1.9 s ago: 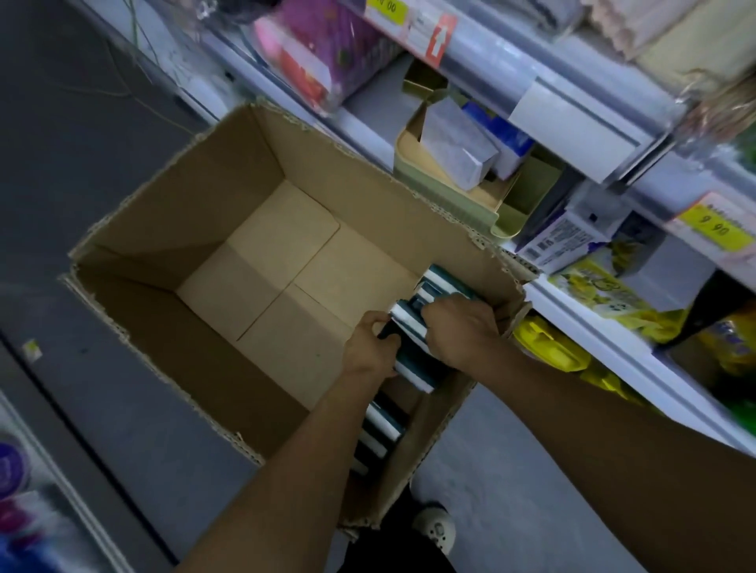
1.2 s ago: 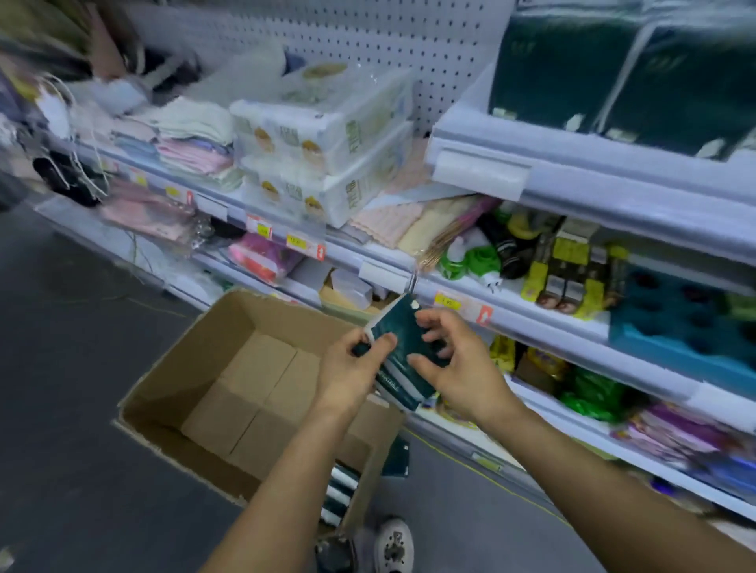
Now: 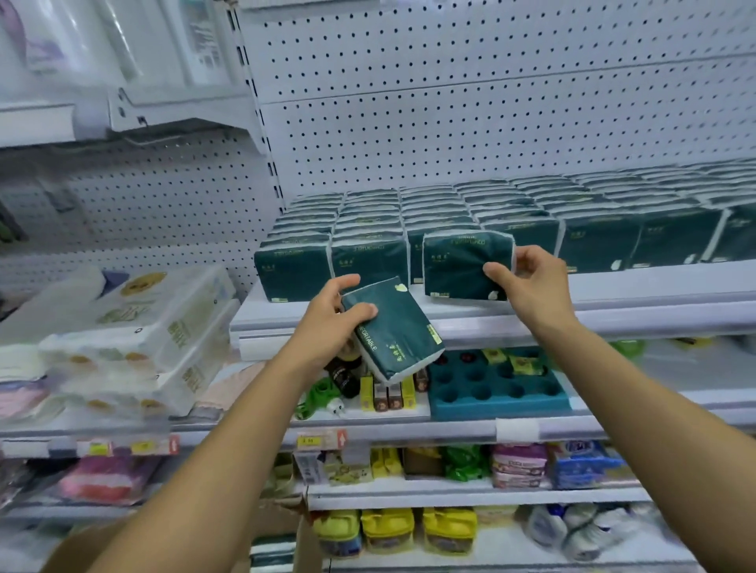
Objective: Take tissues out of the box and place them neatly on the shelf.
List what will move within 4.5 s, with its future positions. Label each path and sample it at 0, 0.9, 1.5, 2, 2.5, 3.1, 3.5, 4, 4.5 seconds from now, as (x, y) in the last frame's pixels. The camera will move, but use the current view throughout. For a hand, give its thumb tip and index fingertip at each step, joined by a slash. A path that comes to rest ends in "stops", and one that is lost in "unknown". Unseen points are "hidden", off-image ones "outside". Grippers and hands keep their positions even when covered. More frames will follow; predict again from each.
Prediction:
dark green tissue pack: (393, 328) (449, 335) (541, 261) (524, 260) (515, 259) stops
left hand: (375, 303)/(364, 275) (454, 300)/(439, 282) (463, 275)/(454, 214) (447, 280)/(444, 229) (489, 295)/(460, 244) (322, 479)/(281, 440) outside/(149, 568) outside outside
right hand: (485, 263)/(499, 266) (450, 316)/(447, 287) (568, 261)/(573, 255) (548, 260)/(565, 248) (563, 268)/(583, 227) (353, 459)/(340, 414) (259, 539)/(246, 509) (268, 571)/(269, 564) outside

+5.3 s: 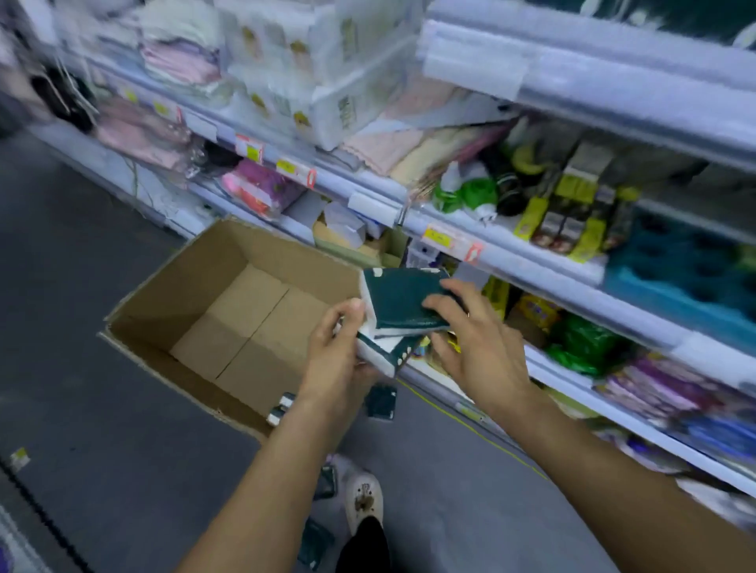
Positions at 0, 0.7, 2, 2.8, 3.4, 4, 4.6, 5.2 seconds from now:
dark green tissue pack: (404, 299) outside outside outside stops
dark green tissue pack: (387, 350) outside outside hidden hidden outside outside outside
left hand: (360, 305)/(371, 311) outside outside unknown
right hand: (434, 335)/(425, 304) outside outside unknown

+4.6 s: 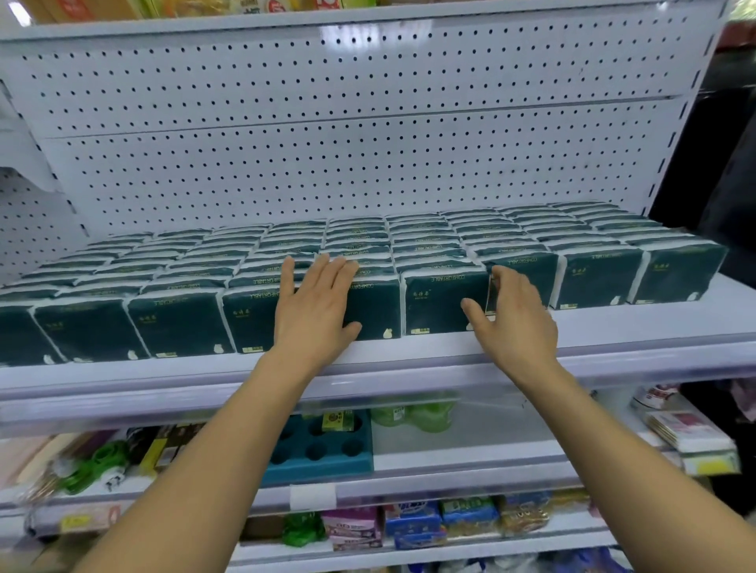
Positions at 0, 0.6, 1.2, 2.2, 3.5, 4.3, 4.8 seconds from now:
dark green tissue pack: outside outside outside outside outside (594, 350) (545, 303)
dark green tissue pack: hidden hidden outside outside outside (526, 412) (520, 358)
left hand: (362, 314)/(353, 254) (237, 491)/(210, 429) outside outside outside (498, 395)/(465, 347) (484, 339)/(480, 312)
right hand: (468, 301)/(493, 280) (270, 456)/(267, 399) outside outside outside (610, 349)/(623, 327) (548, 291)/(543, 271)

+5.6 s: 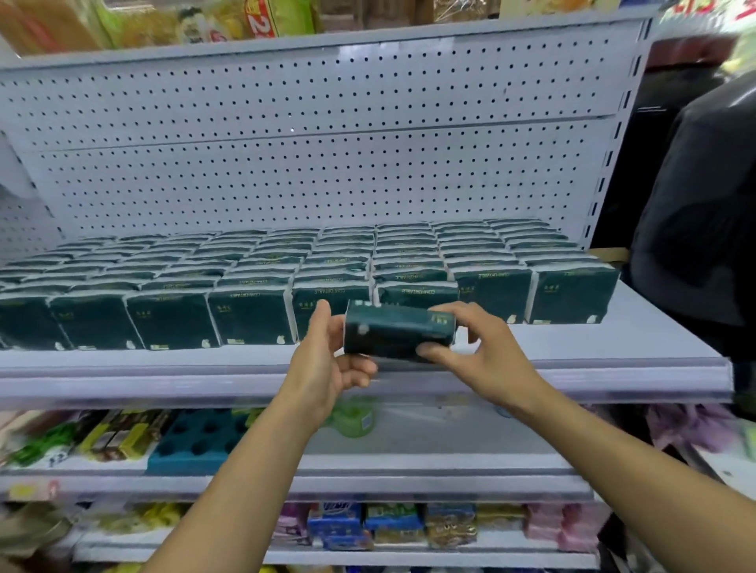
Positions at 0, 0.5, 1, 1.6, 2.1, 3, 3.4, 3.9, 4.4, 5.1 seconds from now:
dark green tissue pack: (399, 331) (433, 327) (525, 305) (494, 309) (499, 306) stops
left hand: (332, 304)/(368, 324) (420, 330)/(395, 305) (431, 317)/(413, 259) (406, 333)/(405, 277) (438, 346)/(411, 289) outside outside outside outside outside
right hand: (418, 346)/(424, 323) (461, 338)/(485, 292) (543, 306)/(556, 298) (512, 313)/(535, 301) (495, 353)/(505, 305) outside outside outside outside outside

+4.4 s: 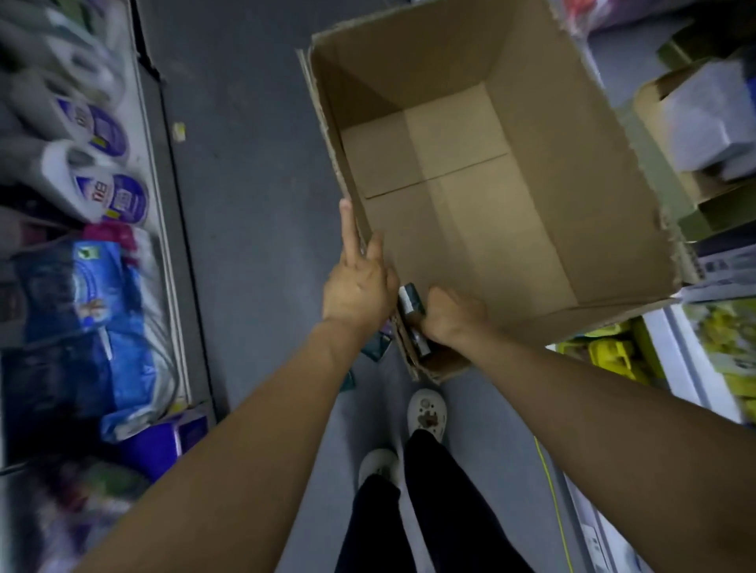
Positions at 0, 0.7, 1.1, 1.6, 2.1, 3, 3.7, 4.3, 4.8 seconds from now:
dark green tissue pack: (413, 319) (483, 281) (659, 454) hidden hidden hidden hidden hidden hidden
left hand: (385, 263)/(374, 226) (444, 351)/(449, 261) (601, 449)/(615, 461) unknown
right hand: (411, 313)/(427, 313) (503, 280)/(499, 289) outside/(733, 476) unknown

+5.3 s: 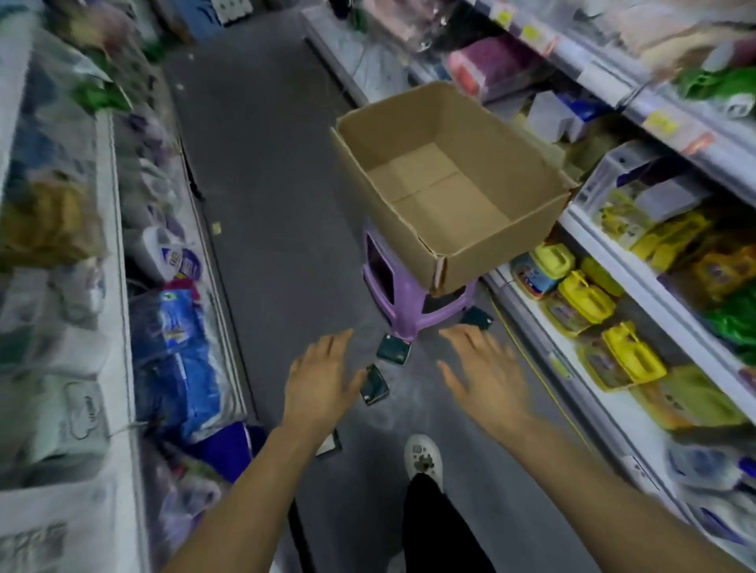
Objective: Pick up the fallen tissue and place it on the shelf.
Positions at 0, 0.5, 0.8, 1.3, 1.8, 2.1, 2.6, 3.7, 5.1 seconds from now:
dark green tissue pack: (373, 384) (373, 384) (373, 384) (375, 387) (371, 384) (353, 376) (332, 286) outside outside
dark green tissue pack: (393, 348) (393, 348) (393, 348) (392, 350) (393, 354) (376, 353) (378, 266) outside outside
left hand: (363, 364)/(348, 323) (355, 351)/(343, 333) (361, 367)/(350, 354) (368, 384)/(361, 362) (364, 385)/(356, 379) (348, 371)/(345, 372) (320, 265)/(325, 280) outside outside
right hand: (443, 376)/(447, 344) (395, 337)/(394, 324) (396, 347)/(397, 338) (395, 356)/(402, 343) (387, 360)/(394, 351) (374, 343)/(374, 346) (377, 270)/(379, 259) outside outside

